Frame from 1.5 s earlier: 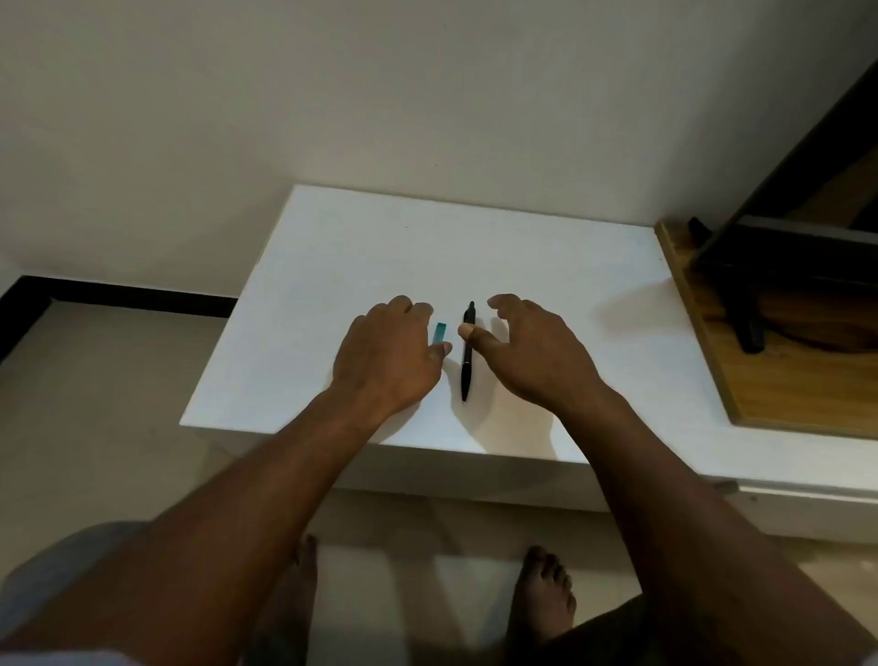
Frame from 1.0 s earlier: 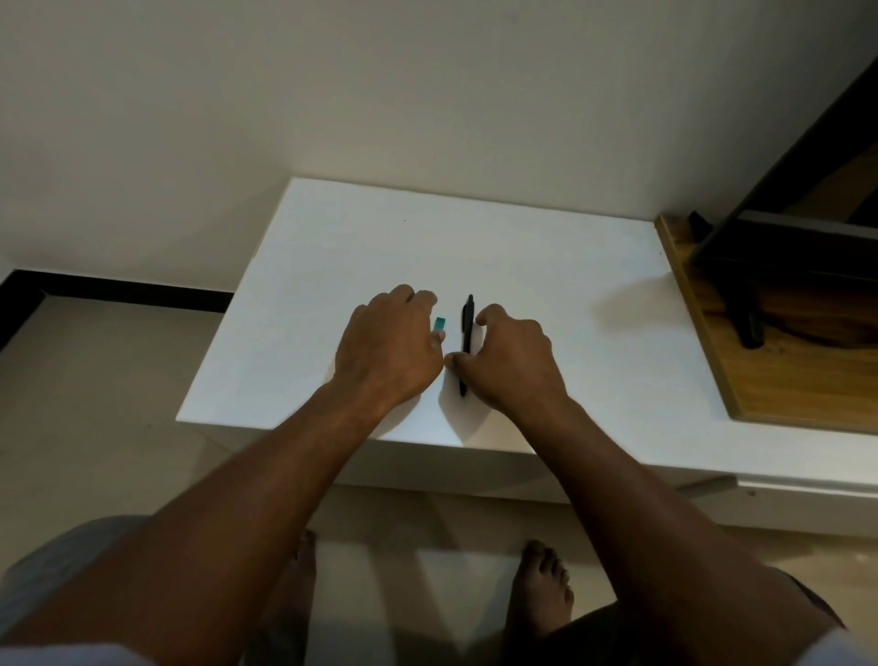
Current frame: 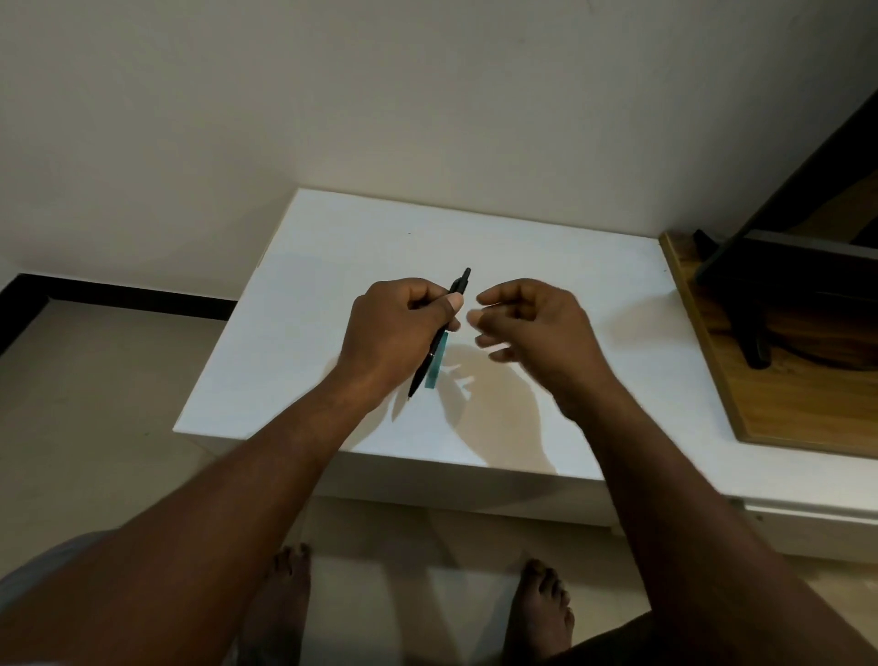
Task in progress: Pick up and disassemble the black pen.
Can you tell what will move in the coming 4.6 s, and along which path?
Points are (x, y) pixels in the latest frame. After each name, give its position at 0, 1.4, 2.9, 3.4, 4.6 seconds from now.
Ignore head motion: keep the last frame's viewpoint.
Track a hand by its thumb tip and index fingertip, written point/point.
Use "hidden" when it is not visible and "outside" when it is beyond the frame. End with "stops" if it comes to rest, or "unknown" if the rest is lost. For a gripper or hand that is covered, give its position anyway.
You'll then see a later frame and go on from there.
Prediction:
black pen: (439, 334) (455, 313) (447, 318) (448, 318) (458, 319)
small black pen cap: (466, 272) (499, 302) hidden (535, 333) hidden
left hand: (456, 292)/(460, 311) (469, 304)/(473, 306) (454, 313)/(457, 316) (454, 313)/(456, 316) (460, 319)/(466, 323)
right hand: (481, 307)/(487, 299) (505, 293)/(505, 307) (542, 321)/(547, 330) (535, 311)/(550, 332) (497, 295)/(496, 312)

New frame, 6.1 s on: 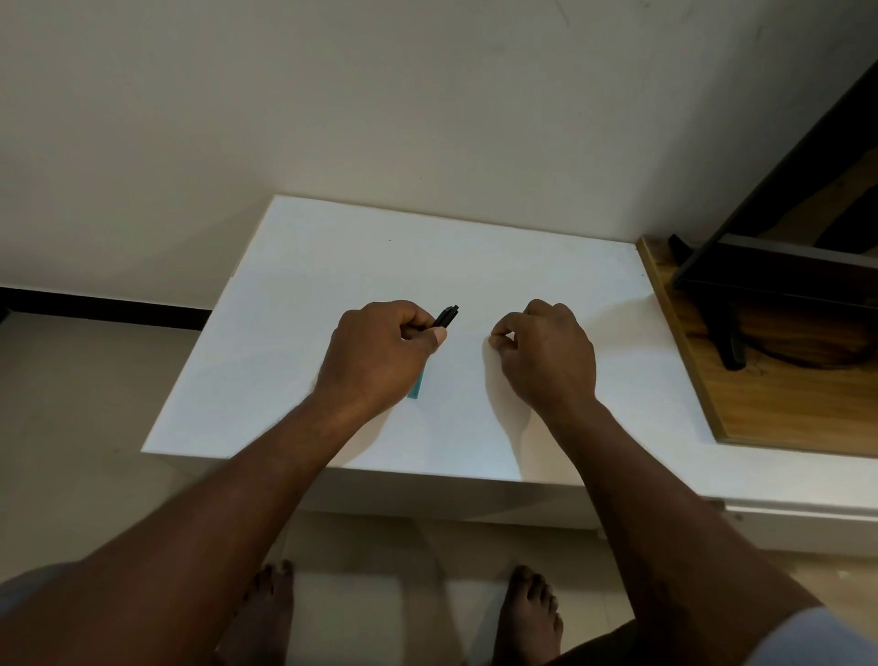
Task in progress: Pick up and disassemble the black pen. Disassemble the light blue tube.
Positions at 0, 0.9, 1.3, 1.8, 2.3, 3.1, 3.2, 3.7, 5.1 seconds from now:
black pen: (432, 327) (428, 344) (439, 326) (448, 343) (486, 361) (488, 378) stops
light blue tube: (416, 386) (416, 386) (416, 386) (416, 386) (421, 365) (418, 350) (445, 335) (462, 315) (413, 323)
small green tube cap: hidden hidden hidden (425, 343) (425, 345) (424, 340) (453, 322) (473, 298) (464, 477)
left hand: (437, 326)/(436, 330) (432, 306)/(435, 314) (430, 295)/(434, 306) (420, 299)/(425, 308) (428, 363)/(419, 326) (420, 351)/(405, 364) (434, 339)/(430, 349) (447, 327)/(448, 329) (417, 340)/(440, 337)
right hand: (507, 335)/(500, 335) (516, 279)/(516, 286) (435, 336)/(444, 334) (445, 351)/(451, 346) (498, 364)/(493, 363) (467, 311)/(481, 305) (462, 309)/(470, 301) (489, 285)/(480, 290) (438, 322)/(427, 324)

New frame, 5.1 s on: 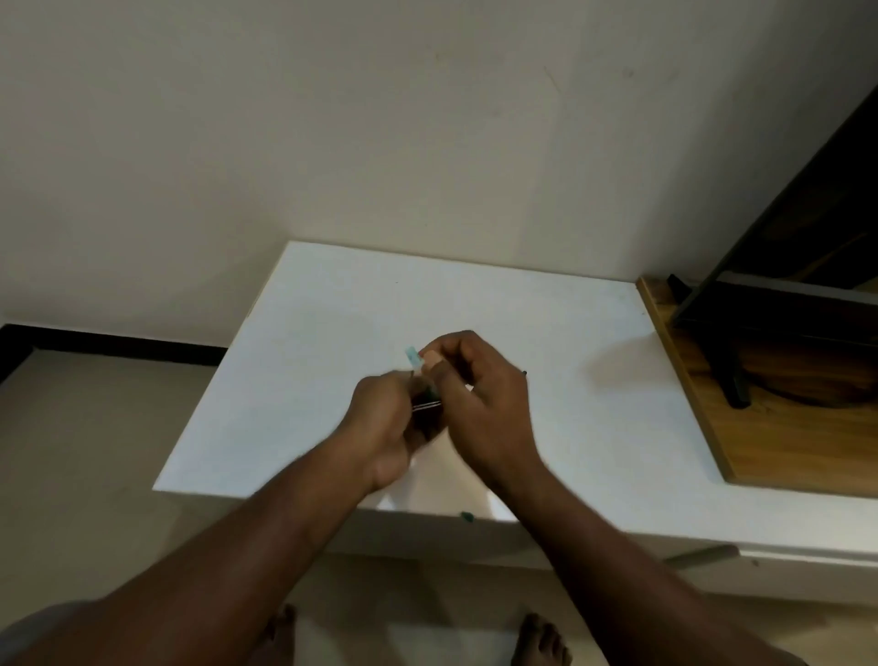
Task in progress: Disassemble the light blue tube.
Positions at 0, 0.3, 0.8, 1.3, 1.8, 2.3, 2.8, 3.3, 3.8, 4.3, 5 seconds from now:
light blue tube: (417, 363) (433, 365) (432, 400) (432, 399) (423, 403) stops
small green tube cap: (468, 516) (472, 644) (472, 644) (472, 644) (472, 644) (472, 644) hidden hidden hidden hidden hidden
left hand: (422, 378)/(444, 375) (427, 372)/(428, 379) (430, 400)/(416, 396) (437, 407)/(420, 381) (542, 477)/(537, 451) (592, 564)/(600, 551) (555, 653)/(551, 633) outside/(549, 629) outside/(549, 626) (547, 661)/(544, 620) (534, 589)/(528, 543)
right hand: (441, 361)/(430, 363) (466, 362)/(478, 362) (462, 379)/(477, 369) (489, 372)/(499, 373) (552, 453)/(556, 455) (640, 650)/(613, 637) (572, 648)/(560, 643) (555, 633)/(561, 633) (558, 632)/(568, 647) (556, 641)/(559, 638) (545, 568)/(531, 574)

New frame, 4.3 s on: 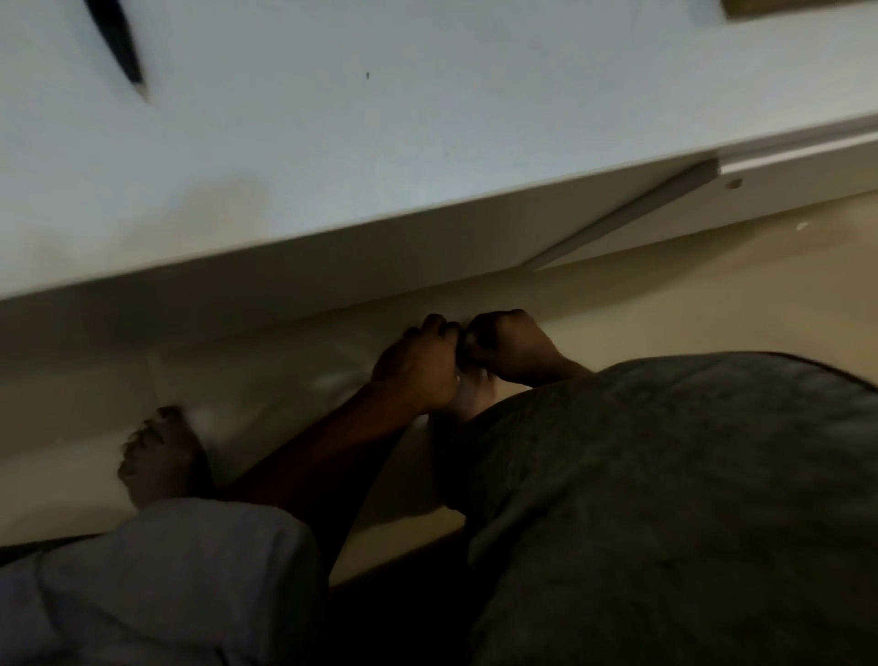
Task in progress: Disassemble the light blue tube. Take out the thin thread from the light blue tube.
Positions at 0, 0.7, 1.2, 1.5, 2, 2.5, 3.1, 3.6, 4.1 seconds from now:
left hand: (458, 370)/(454, 333) (315, 364)/(284, 286) outside outside outside outside outside outside unknown
right hand: (468, 348)/(473, 343) (325, 323)/(304, 341) outside outside outside outside outside outside unknown

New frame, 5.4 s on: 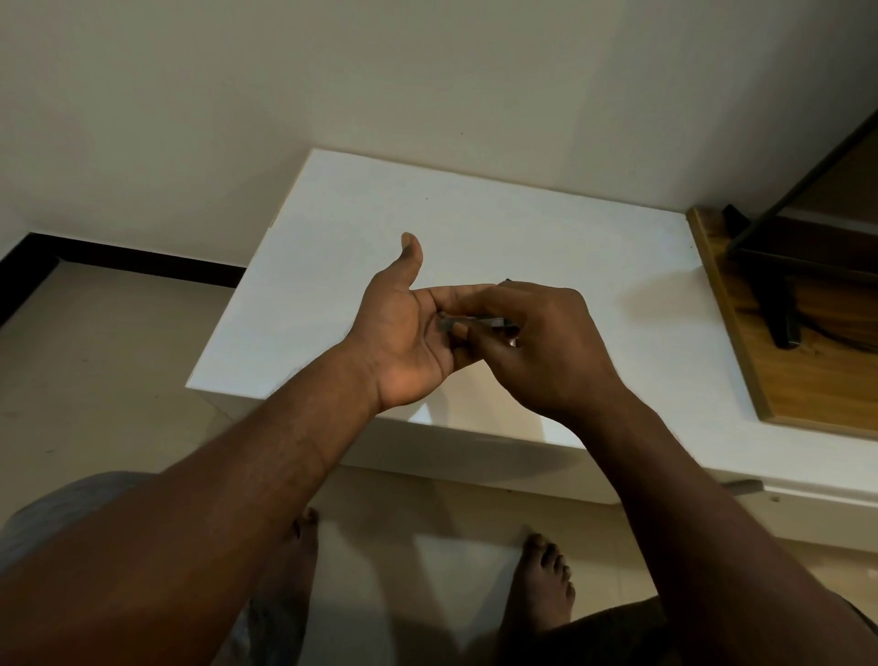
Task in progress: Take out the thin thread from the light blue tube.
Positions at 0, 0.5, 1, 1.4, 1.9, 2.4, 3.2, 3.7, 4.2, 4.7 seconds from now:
light blue tube: (477, 324) (482, 320) (506, 293) (512, 293) (511, 294) (500, 291) (509, 300) (481, 311) (433, 296) (436, 297)
small green tube cap: (445, 343) (445, 343) (445, 343) (445, 343) (445, 343) (445, 343) (445, 343) (445, 343) (445, 343) (464, 322)
thin thread-like pencil lead: hidden (434, 323) (446, 285) (467, 285) (468, 278) (455, 253) (465, 290) (468, 326) (418, 327) hidden
left hand: (417, 235)/(501, 294) (416, 231)/(501, 292) (440, 253)/(455, 286) (451, 275)/(456, 288) (446, 259)/(453, 271) (413, 226)/(425, 239) (450, 257)/(447, 258) (473, 280)/(475, 280) (434, 266)/(435, 272) (435, 279)/(438, 282)
right hand: (467, 323)/(455, 297) (470, 317)/(456, 295) (494, 289)/(486, 282) (498, 286)/(491, 279) (498, 287)/(488, 281) (504, 289)/(494, 280) (513, 281)/(500, 274) (486, 294)/(487, 284) (457, 346)/(451, 319) (478, 319)/(468, 313)

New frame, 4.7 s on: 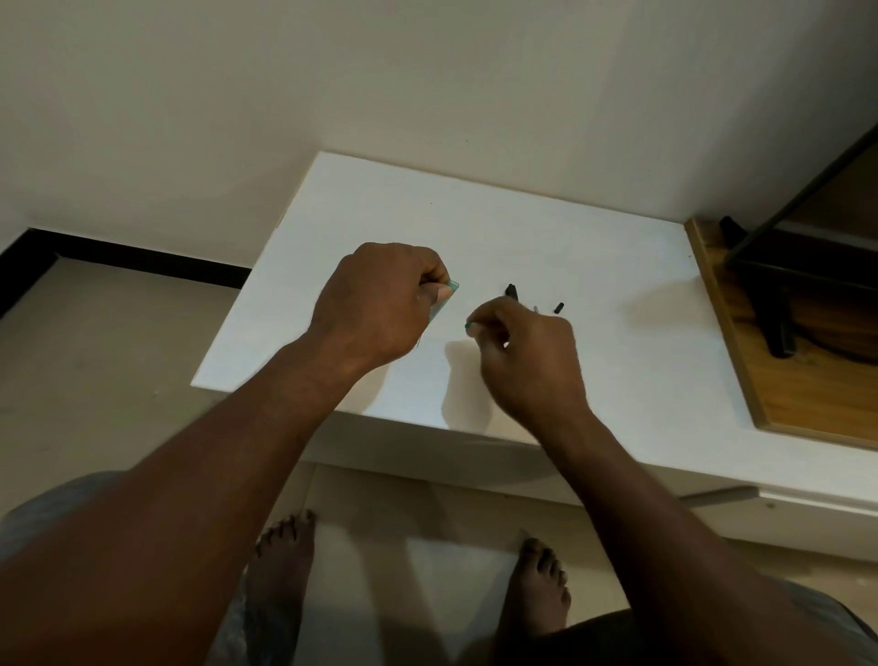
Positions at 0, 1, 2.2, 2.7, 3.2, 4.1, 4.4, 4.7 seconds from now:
light blue tube: (442, 301) (471, 312) (470, 319) (472, 312) (467, 315) (464, 300) (447, 322) (443, 319)
small green tube cap: (469, 325) (482, 302) (482, 307) (483, 305) (475, 306) (461, 277) (449, 302) (446, 296)
left hand: (441, 282)/(444, 286) (469, 301)/(467, 306) (473, 302)/(472, 305) (474, 300)/(474, 302) (470, 301)/(470, 306) (442, 265)/(434, 257) (437, 264)/(428, 258) (434, 265)/(424, 259)
right hand: (482, 324)/(472, 317) (493, 295)/(490, 292) (497, 305)/(493, 297) (498, 302)/(495, 295) (492, 308)/(485, 303) (471, 323)/(476, 320) (449, 334)/(451, 333) (451, 334)/(450, 334)

